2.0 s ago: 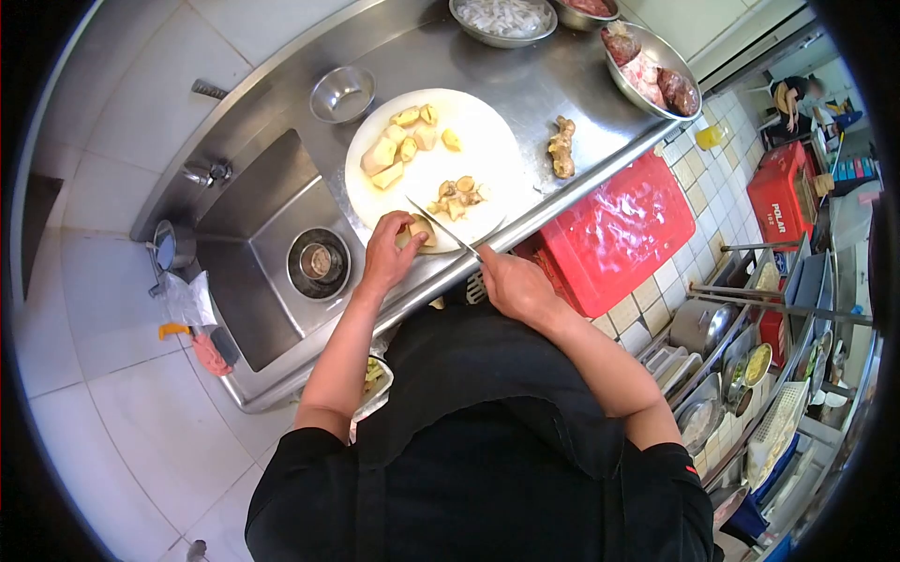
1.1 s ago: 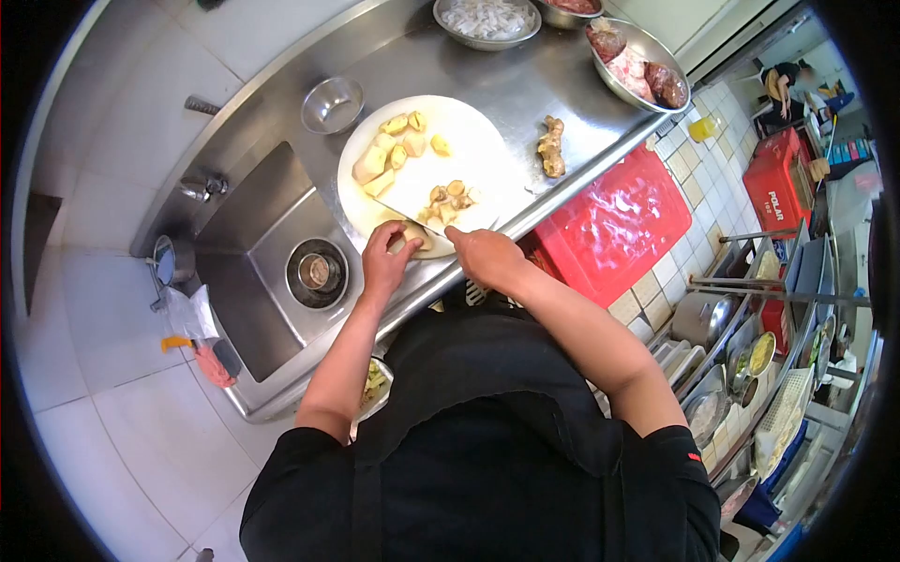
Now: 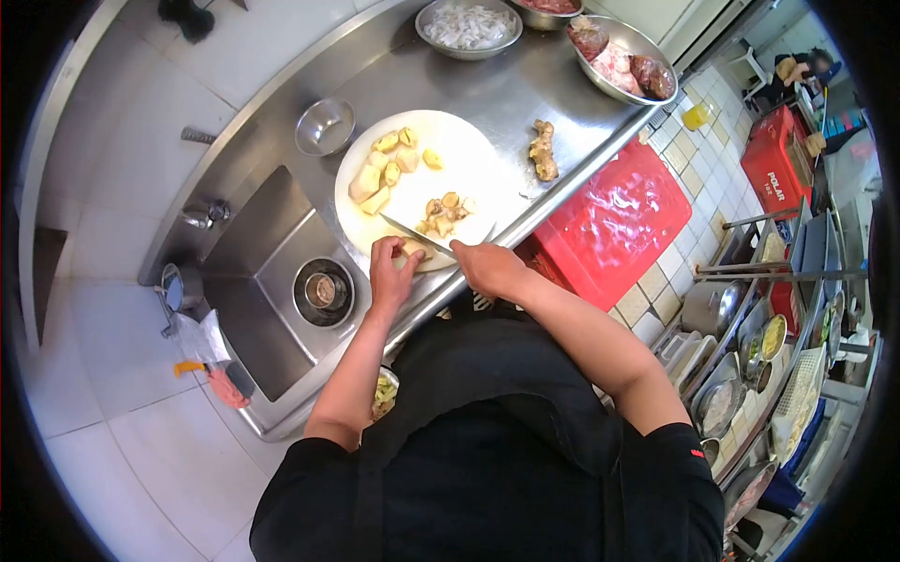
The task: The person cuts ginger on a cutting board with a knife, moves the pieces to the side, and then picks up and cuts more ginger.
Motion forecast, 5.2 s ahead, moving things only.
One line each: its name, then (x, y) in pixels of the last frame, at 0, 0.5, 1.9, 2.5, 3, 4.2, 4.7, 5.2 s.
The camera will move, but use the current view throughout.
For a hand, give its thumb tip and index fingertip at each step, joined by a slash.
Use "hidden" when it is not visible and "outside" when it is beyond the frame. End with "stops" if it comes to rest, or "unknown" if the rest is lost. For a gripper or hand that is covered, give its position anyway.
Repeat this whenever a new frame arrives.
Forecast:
steel cleaver: (423, 237) (454, 212) (440, 244) (445, 229) (442, 247) (444, 241) (455, 248) (451, 250)
pile of ginger peel scraps: (444, 214) (467, 199) (456, 203) stops
right hand: (471, 259)/(465, 251) (481, 244)/(486, 237) (489, 268)/(482, 256) (482, 254)/(482, 249) (497, 272)/(488, 259) (484, 270)/(483, 261) (494, 275)/(495, 265) (492, 276)/(490, 264)

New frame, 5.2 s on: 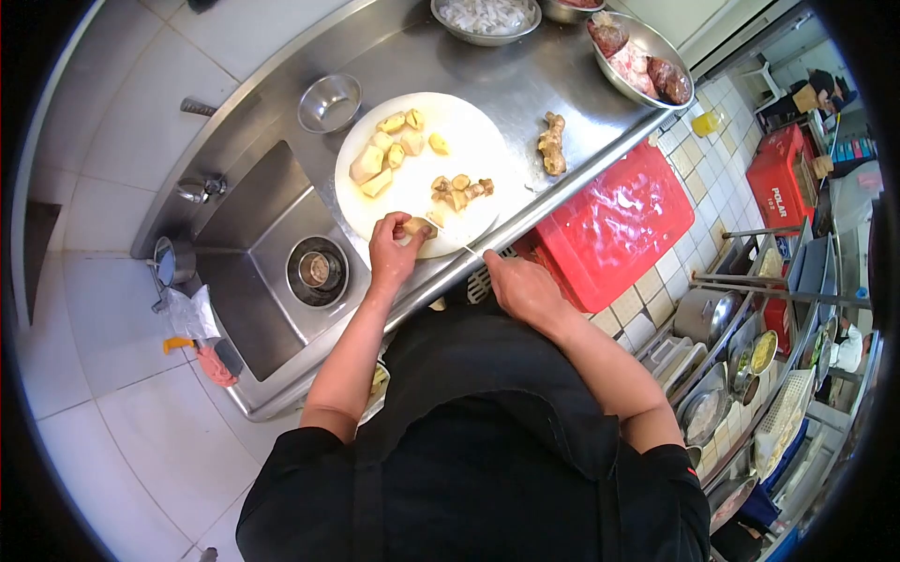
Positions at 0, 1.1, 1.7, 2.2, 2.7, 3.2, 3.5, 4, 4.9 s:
steel cleaver: (453, 240) (442, 240) (445, 238) (448, 217) (467, 217) (454, 223) (456, 232) (465, 242) (506, 211)
peeled ginger chunk: (419, 228) (412, 241) (414, 241) (413, 240) (382, 166) (367, 125) stops
left hand: (426, 227)/(406, 216) (418, 241)/(410, 223) (423, 239)/(410, 222) (419, 249)/(405, 231) (388, 174)/(375, 156) (374, 124)/(356, 122) (370, 123)/(357, 116) (449, 212)/(451, 208) (475, 210)/(459, 158)
right hand: (493, 269)/(492, 257) (493, 269)/(490, 262) (488, 264)/(488, 257) (481, 245)/(484, 236) (501, 256)/(505, 251) (493, 264)/(496, 240) (493, 270)/(496, 243) (508, 278)/(507, 255) (517, 237)/(518, 237)

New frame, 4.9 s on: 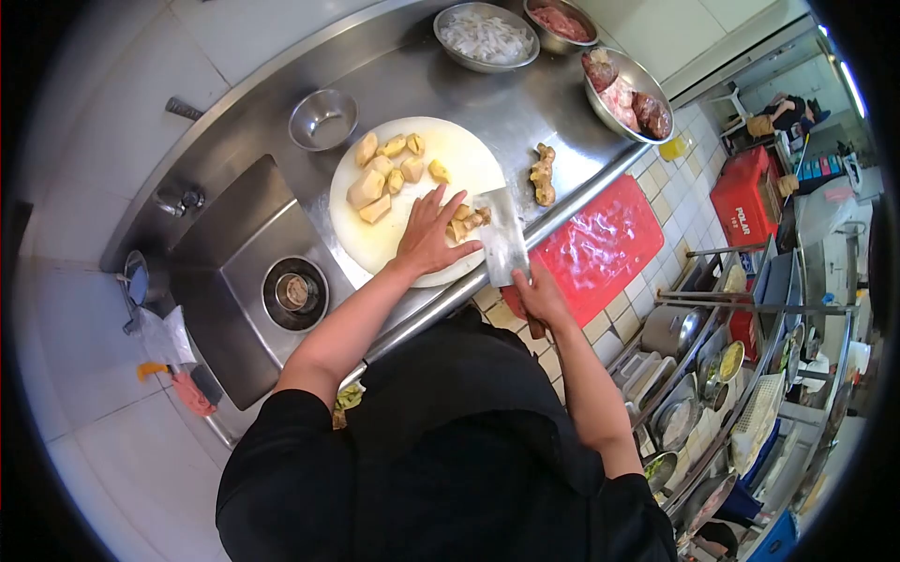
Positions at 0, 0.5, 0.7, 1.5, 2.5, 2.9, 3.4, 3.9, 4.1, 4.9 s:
steel cleaver: (503, 242) (448, 274) (436, 292) (403, 357) (638, 345) (614, 376) (615, 332) (556, 284) (505, 260) (452, 249)
pile of ginger peel scraps: (465, 221) (427, 228) (407, 254) hidden hidden hidden hidden hidden hidden hidden
knobbly unpeeled ginger root: (541, 174) (541, 174) (541, 174) (541, 174) (541, 174) (537, 174) (551, 190) (449, 223) (443, 228) (441, 229)
left hand: (478, 241)/(463, 188) (437, 234)/(420, 213) (419, 255)/(399, 239) (292, 475)/(282, 483) (542, 155)/(523, 147) (544, 185)/(520, 180) (533, 186)/(535, 188) (426, 217)/(424, 220) (428, 233)/(416, 227) (419, 248)/(407, 230)
right hand: (515, 267)/(514, 267) (456, 285)/(458, 284) (442, 305)/(446, 306) (439, 362)/(432, 357) (628, 364)/(624, 368) (607, 395)/(602, 403) (607, 357)/(603, 365) (563, 325)/(566, 315) (526, 307)/(530, 288) (502, 287)/(500, 281)

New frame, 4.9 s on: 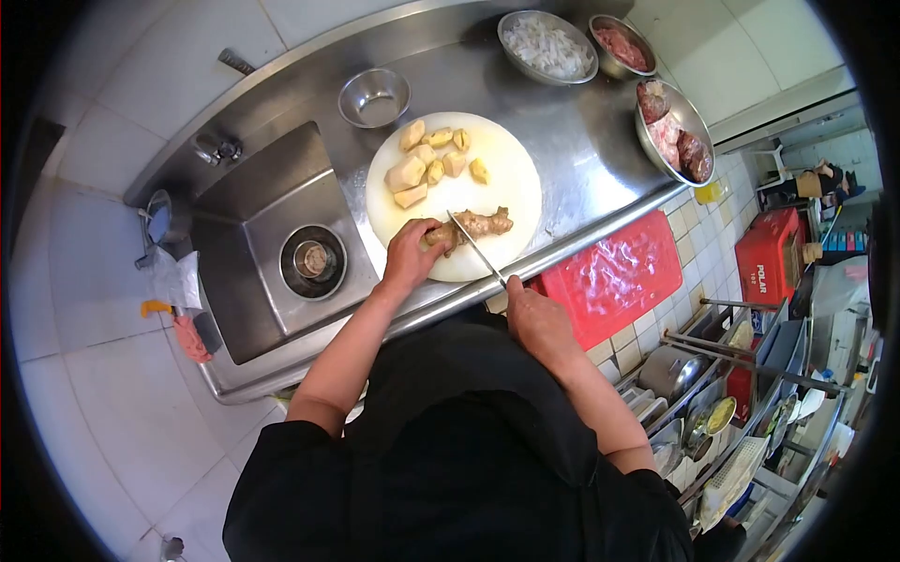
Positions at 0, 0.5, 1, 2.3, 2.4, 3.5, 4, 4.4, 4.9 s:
steel cleaver: (478, 250) (466, 238) (468, 239) (546, 280) (540, 280) (526, 253) (515, 239) (510, 226) (558, 271)
knobbly unpeeled ginger root: (471, 228) (469, 227) (484, 222) (480, 218) (482, 218) (496, 228) (494, 230) (490, 233) (492, 203)
small brown ginger chunk: hidden hidden (445, 245) (433, 222) stops
left hand: (446, 242)/(437, 222) (445, 241)/(436, 222) (446, 241)/(437, 222) (464, 201)/(487, 210) (464, 202)/(488, 211) (493, 242)/(490, 219) (493, 243)/(488, 222) (488, 241)/(486, 219) (493, 200)/(476, 189)
right hand: (519, 296)/(518, 290) (504, 280)/(502, 272) (501, 279)/(501, 272) (556, 319)/(562, 315) (553, 317)/(558, 312) (547, 294)/(552, 292) (545, 294)/(543, 283) (534, 265)/(536, 261) (567, 306)/(572, 305)

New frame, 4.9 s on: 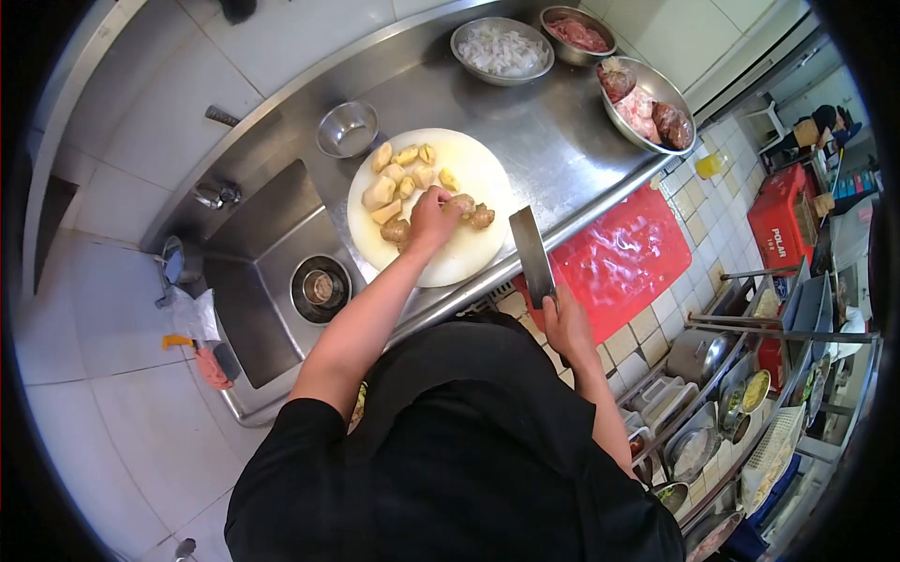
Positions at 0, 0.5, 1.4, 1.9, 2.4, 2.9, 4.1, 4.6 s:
steel cleaver: (533, 260) (525, 284) (485, 247) (476, 260) (464, 260) (453, 243) (467, 262) (455, 250)
small brown ginger chunk: (395, 230) (395, 230) (422, 245) (442, 251) (440, 248) (441, 252) (440, 254) (440, 260)
left hand: (462, 203)/(445, 196) (430, 266)/(431, 265) (426, 258)/(421, 227) (439, 258)/(430, 240) (443, 252)/(428, 236) (439, 254)/(426, 239) (442, 257)/(438, 242) (437, 260)/(437, 245)
right hand: (547, 294)/(554, 292) (544, 320)/(550, 316) (512, 277)/(514, 272) (503, 296)/(509, 291) (501, 298)/(499, 288) (488, 278)/(487, 269) (503, 304)/(505, 298) (484, 285)/(485, 277)

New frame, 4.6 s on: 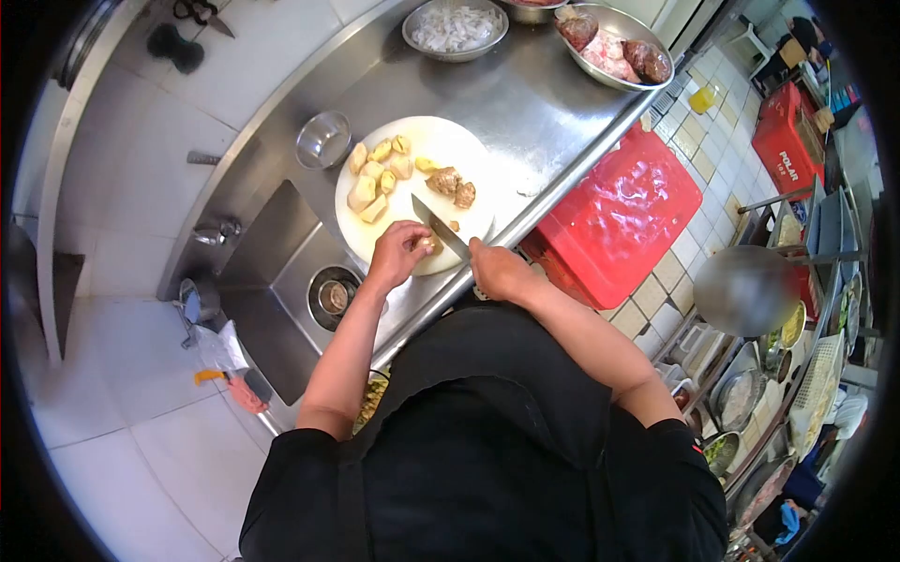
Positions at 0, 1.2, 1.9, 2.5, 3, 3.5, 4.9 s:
small brown ginger chunk: (427, 244) (425, 242) (415, 241) (415, 240) (408, 237) (412, 238) (413, 242)
left hand: (430, 246)/(427, 230) (425, 243)/(419, 231) (408, 253)/(413, 233) (415, 248)/(409, 228) (406, 241)/(399, 229) (416, 240)/(403, 229) (416, 246)/(407, 229)
right hand: (479, 260)/(480, 252) (481, 262)/(479, 252) (495, 270)/(498, 262) (494, 272)/(499, 265) (490, 272)/(493, 264) (483, 273)/(488, 269) (485, 277)/(485, 267)

